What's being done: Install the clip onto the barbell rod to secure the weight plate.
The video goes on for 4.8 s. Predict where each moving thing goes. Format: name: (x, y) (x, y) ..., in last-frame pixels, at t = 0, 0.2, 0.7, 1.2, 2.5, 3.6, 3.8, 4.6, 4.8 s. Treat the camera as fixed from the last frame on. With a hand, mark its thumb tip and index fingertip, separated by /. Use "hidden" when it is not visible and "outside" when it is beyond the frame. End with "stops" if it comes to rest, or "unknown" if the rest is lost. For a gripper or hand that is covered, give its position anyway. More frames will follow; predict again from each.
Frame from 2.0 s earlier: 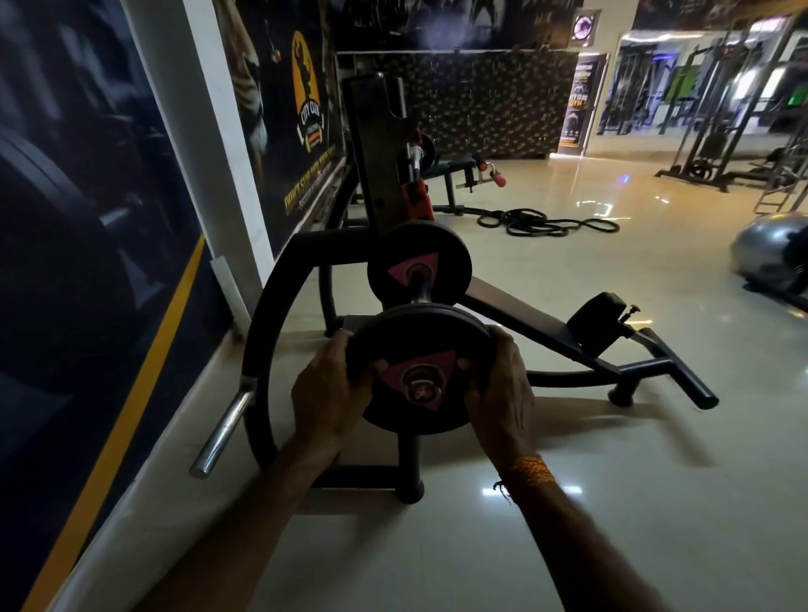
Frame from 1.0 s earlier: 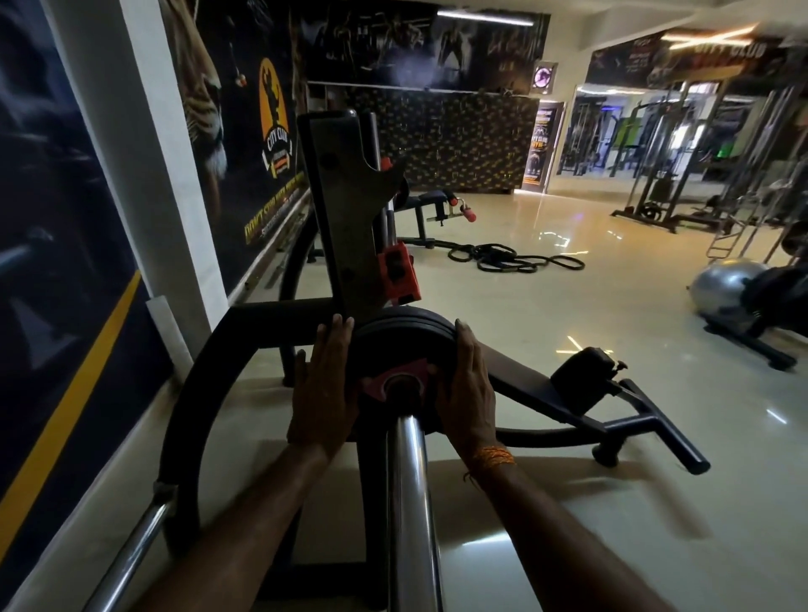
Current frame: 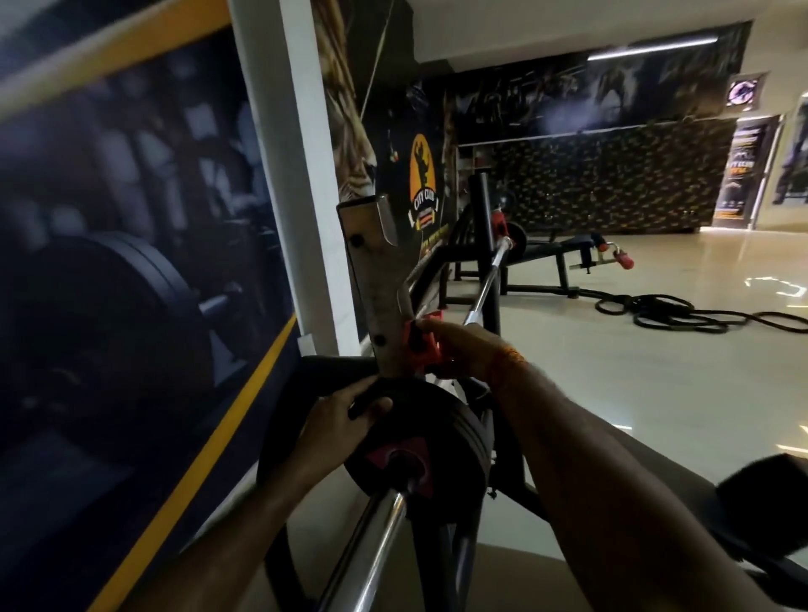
red barbell clip: (425, 342) (435, 330) (384, 444) outside (388, 504) (394, 470) (397, 468) (410, 465) (411, 463)
left hand: (394, 397)/(384, 373) (393, 395)/(385, 369) (342, 442)/(353, 448) outside (352, 519)/(361, 520) (380, 479)/(386, 486) (380, 482)/(384, 487) (385, 477)/(382, 501) (388, 462)/(392, 489)
right hand: (412, 325)/(429, 344) (423, 319)/(441, 335) (327, 501)/(382, 442) outside (389, 545)/(408, 531) (372, 441)/(391, 476) (380, 438)/(401, 467) (420, 449)/(409, 465) (433, 470)/(423, 483)

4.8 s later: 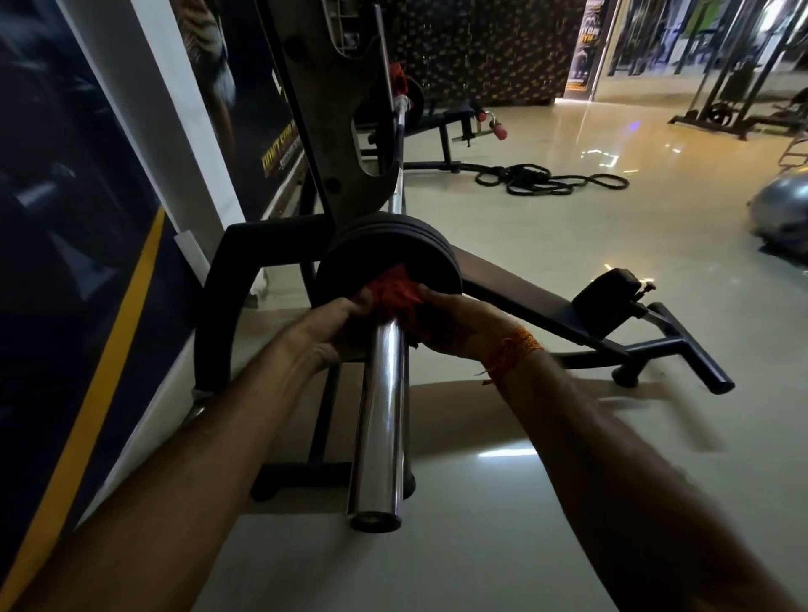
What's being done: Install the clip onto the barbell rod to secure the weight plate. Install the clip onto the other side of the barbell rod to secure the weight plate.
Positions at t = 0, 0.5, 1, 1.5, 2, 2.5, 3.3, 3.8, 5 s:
left hand: (378, 295)/(385, 317) (384, 294)/(384, 322) (331, 396)/(341, 403) outside outside outside/(785, 518) outside outside (777, 160)/(757, 154)
right hand: (421, 292)/(410, 307) (415, 294)/(421, 310) (469, 365)/(455, 355) outside/(510, 573) outside outside outside outside (790, 159)/(781, 155)

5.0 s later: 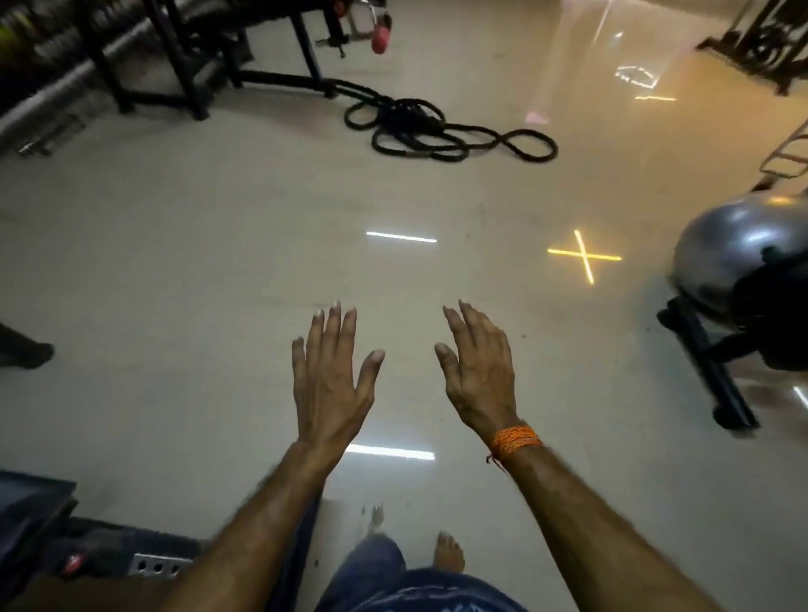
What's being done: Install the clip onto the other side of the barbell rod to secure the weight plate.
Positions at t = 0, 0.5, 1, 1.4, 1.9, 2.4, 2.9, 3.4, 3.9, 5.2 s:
left hand: (374, 351)/(346, 311) (292, 187)/(263, 171) (205, 73)/(174, 66) (123, 18)/(86, 11) outside outside outside outside outside outside
right hand: (442, 341)/(450, 308) (334, 163)/(333, 147) (234, 60)/(230, 52) (137, 5)/outside outside outside outside outside outside outside

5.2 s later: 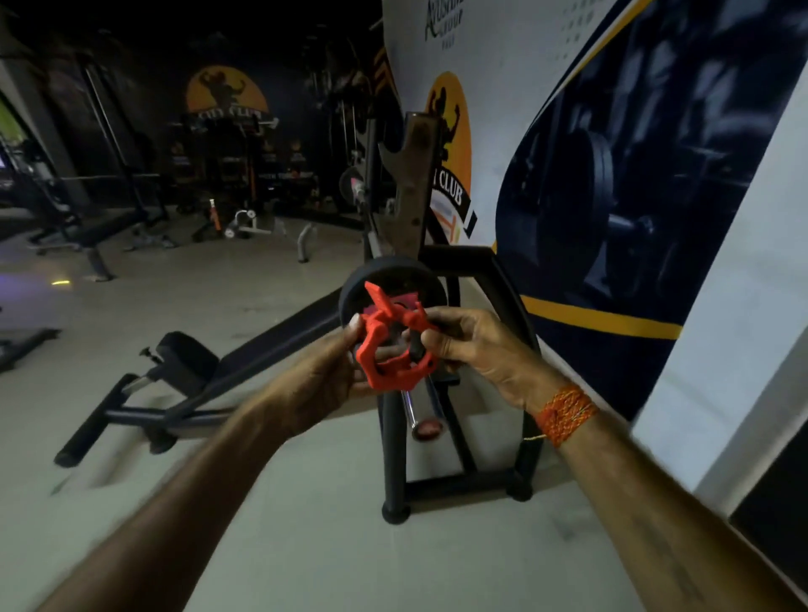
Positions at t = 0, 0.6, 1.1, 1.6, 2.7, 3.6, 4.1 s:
red barbell clip: (395, 343) (433, 445) (419, 390) (396, 319) (396, 310) (398, 310) (408, 331)
left hand: (363, 321)/(390, 329) (416, 453)/(414, 427) (401, 407)/(401, 383) (387, 325)/(390, 340) (387, 321)/(388, 323) (390, 309)/(392, 322) (422, 365)/(403, 350)
right hand: (421, 336)/(409, 318) (453, 445)/(455, 405) (442, 391)/(440, 365) (418, 325)/(418, 320) (404, 285)/(419, 307) (413, 297)/(418, 311) (491, 334)/(473, 330)

